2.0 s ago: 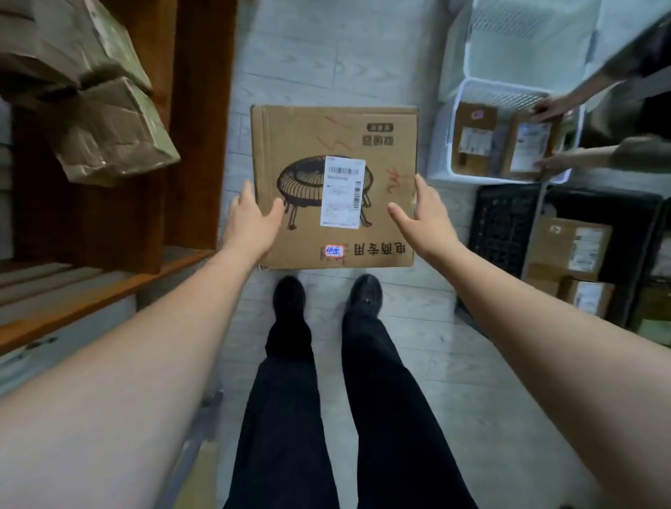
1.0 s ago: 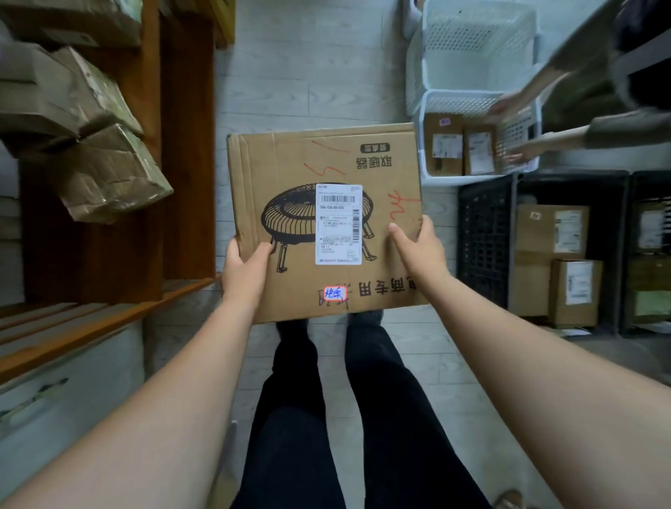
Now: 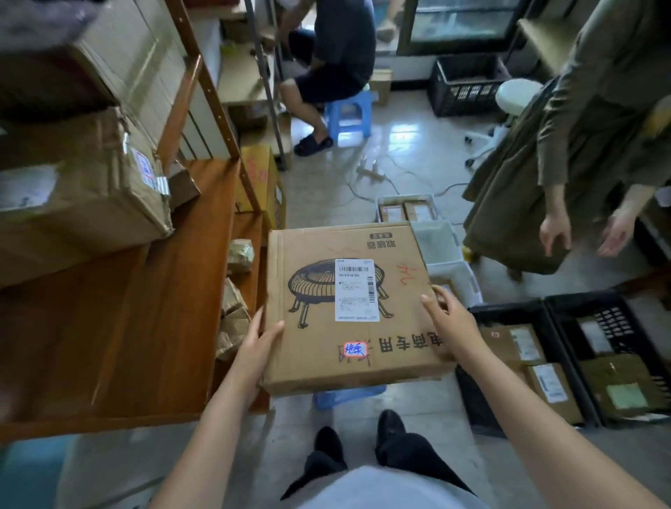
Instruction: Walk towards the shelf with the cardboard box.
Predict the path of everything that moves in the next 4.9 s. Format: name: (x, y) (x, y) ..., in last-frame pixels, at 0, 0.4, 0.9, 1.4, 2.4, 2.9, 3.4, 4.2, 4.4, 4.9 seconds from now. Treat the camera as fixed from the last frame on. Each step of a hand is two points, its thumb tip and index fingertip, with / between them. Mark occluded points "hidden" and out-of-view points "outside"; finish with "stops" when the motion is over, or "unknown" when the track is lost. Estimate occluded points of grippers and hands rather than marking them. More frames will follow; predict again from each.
square cardboard box with heater drawing: (354, 304) (369, 257) (447, 178) (462, 124) (411, 26) outside outside outside outside outside
left hand: (283, 319)/(265, 306) (295, 271)/(279, 253) (397, 186)/(380, 176) (419, 122)/(401, 119) (369, 1)/(364, 6) outside outside outside outside outside
right hand: (424, 294)/(428, 285) (444, 256)/(448, 240) (520, 169)/(516, 158) (527, 114)/(525, 106) (451, 16)/(458, 17) outside outside outside outside outside

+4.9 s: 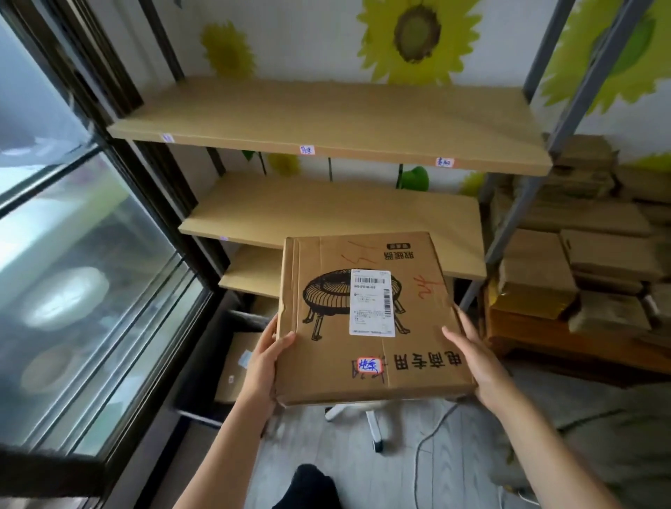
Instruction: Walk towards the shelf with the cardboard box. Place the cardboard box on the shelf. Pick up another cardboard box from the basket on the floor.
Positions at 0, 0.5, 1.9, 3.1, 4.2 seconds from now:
square cardboard box with heater drawing: (369, 316) (351, 277) (333, 247) (344, 220) (344, 220)
left hand: (295, 335)/(290, 312) (264, 260)/(267, 247) (268, 220)/(270, 222) (245, 246)/(247, 252) (191, 365)/(193, 366)
right hand: (439, 323)/(447, 302) (380, 272)/(394, 258) (352, 229)/(371, 223) (363, 252)/(364, 268) (226, 355)/(234, 354)

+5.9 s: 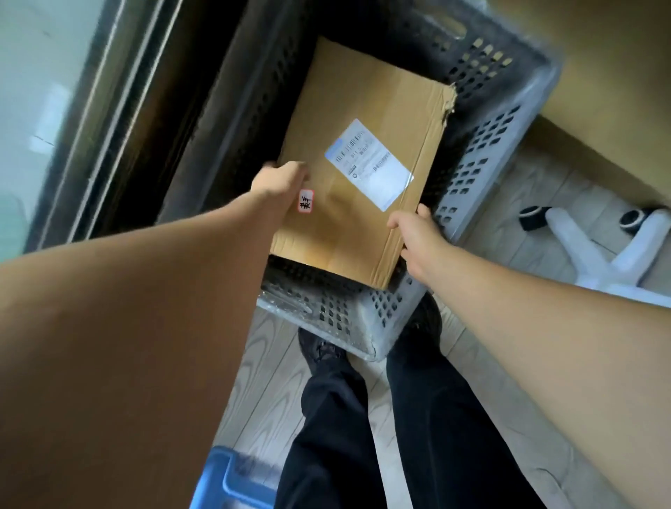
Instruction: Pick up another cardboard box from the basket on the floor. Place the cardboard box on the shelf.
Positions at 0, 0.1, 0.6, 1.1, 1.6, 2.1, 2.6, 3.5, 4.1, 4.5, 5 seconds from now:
flat plain cardboard box with torn corner: (359, 164) (364, 165) (389, 142) hidden hidden hidden hidden hidden hidden hidden hidden
left hand: (309, 171)/(298, 176) (310, 172)/(295, 172) (277, 168)/(262, 148) unknown
right hand: (386, 227)/(409, 206) (390, 232)/(417, 208) (447, 247)/(481, 201) unknown

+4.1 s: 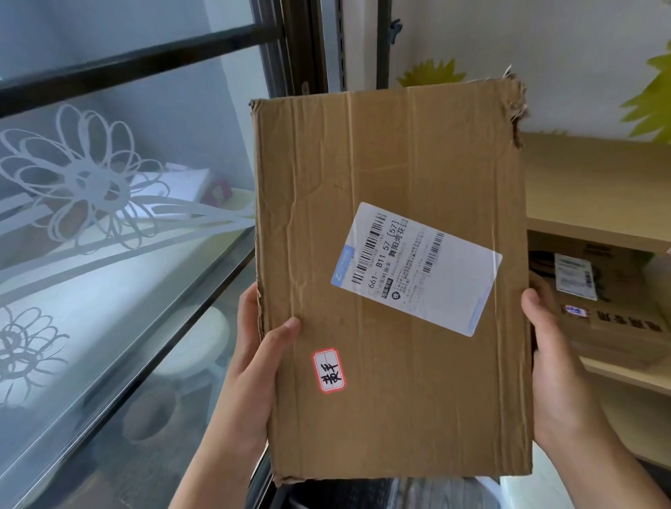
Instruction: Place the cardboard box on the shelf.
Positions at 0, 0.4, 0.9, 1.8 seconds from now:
flat plain cardboard box with torn corner: (393, 278) (396, 291) (386, 341) (439, 206)
left hand: (292, 328)/(291, 284) (303, 322)/(298, 287) (321, 350)/(317, 324) (366, 197)/(372, 174)
right hand: (529, 296)/(496, 275) (518, 299)/(491, 272) (466, 330)/(451, 319) (536, 181)/(534, 173)

